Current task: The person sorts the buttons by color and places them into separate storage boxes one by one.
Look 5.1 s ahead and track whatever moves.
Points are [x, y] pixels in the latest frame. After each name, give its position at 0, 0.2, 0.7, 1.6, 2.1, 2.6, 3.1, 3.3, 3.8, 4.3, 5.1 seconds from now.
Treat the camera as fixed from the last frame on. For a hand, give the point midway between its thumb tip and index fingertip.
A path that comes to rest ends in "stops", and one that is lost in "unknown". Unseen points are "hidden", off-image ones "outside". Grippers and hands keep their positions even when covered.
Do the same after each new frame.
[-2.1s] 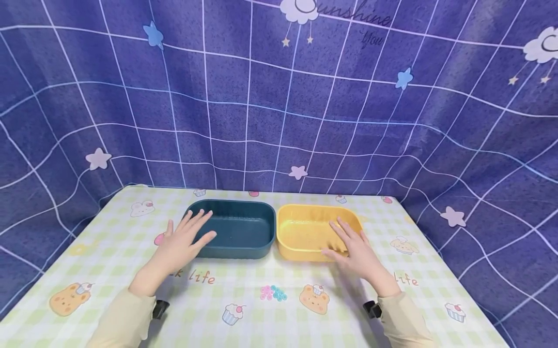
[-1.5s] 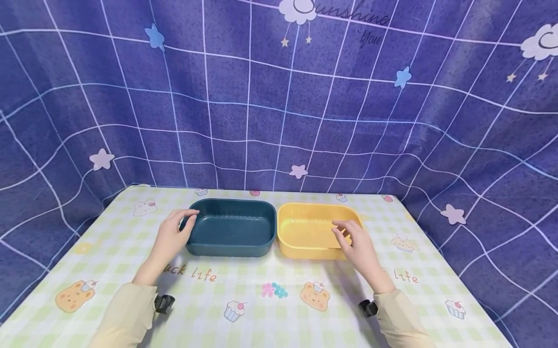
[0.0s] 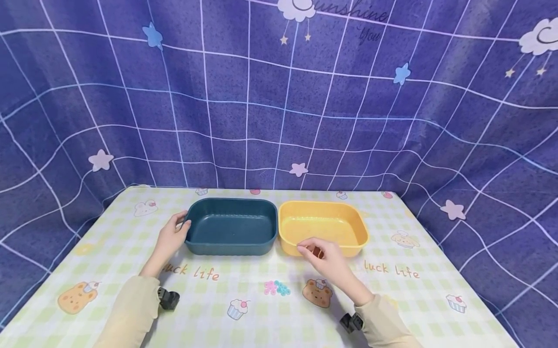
small light blue button: [288, 292] [288, 292] [288, 292] [288, 292] [288, 291] [288, 291] [288, 290] [288, 289] [288, 289] [288, 287] [288, 280]
right hand: [292, 249] [287, 255] [282, 270] [284, 290] [284, 292] [284, 291] [285, 292] [285, 292] [285, 291] [286, 287] [286, 280]

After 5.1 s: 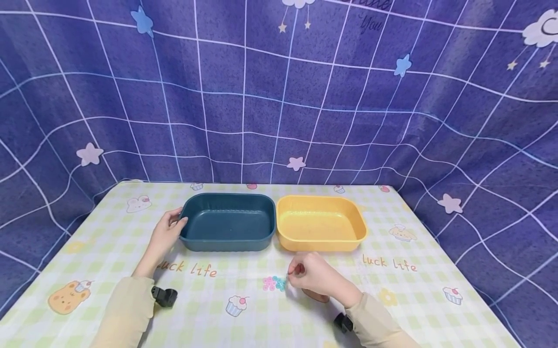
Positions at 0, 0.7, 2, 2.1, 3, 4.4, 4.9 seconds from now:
small light blue button: [287, 277] [283, 257] [258, 224] [255, 223] [242, 219] [246, 220] [263, 237]
right hand: [285, 277] [280, 260] [254, 226] [251, 224] [236, 218] [241, 219] [249, 221]

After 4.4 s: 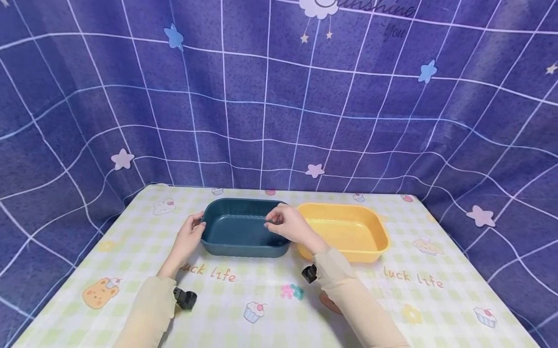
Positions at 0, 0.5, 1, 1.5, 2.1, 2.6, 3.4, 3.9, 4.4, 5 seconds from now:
small light blue button: [265, 225] [281, 243] stops
right hand: [260, 224] [268, 226] [272, 236] [278, 243] [283, 251] [284, 260] [286, 267] [290, 277] [294, 284] [297, 290]

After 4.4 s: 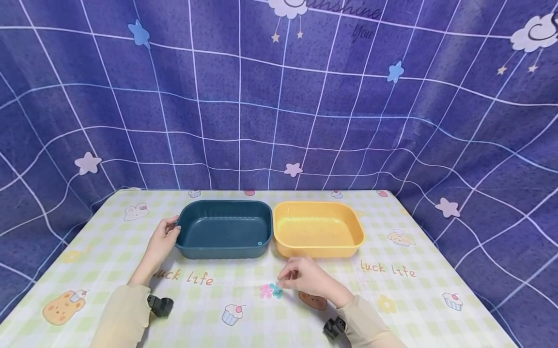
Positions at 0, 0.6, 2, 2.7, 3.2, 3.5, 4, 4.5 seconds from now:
small light blue button: [281, 290] [280, 290] [279, 290] [278, 286] [279, 279] [278, 273] [276, 261] [268, 248]
right hand: [273, 284] [276, 290] [273, 290] [273, 287] [274, 279] [275, 273] [271, 262] [264, 250]

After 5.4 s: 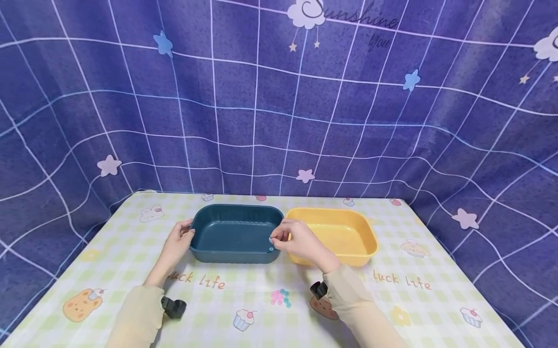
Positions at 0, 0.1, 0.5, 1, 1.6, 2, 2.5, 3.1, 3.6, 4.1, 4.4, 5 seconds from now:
small light blue button: [270, 240] [268, 238] [262, 236] [257, 232] [252, 233] [246, 232] [242, 231] [243, 230] [244, 243] stops
right hand: [266, 241] [264, 240] [257, 238] [251, 233] [247, 234] [241, 234] [236, 232] [237, 230] [238, 231] [237, 232] [242, 232] [251, 233]

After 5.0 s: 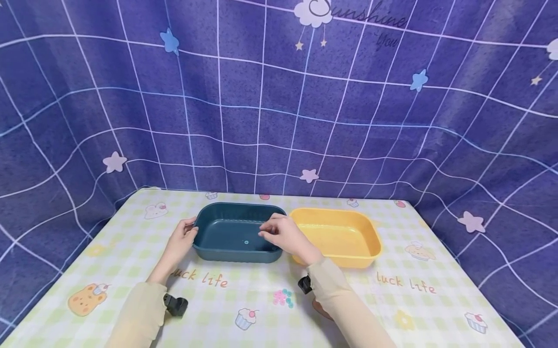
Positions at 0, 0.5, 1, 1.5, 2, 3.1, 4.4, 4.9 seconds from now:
right hand: [254, 233] [256, 238] [260, 243] [266, 248] [269, 254] [273, 270] [280, 287] [282, 291]

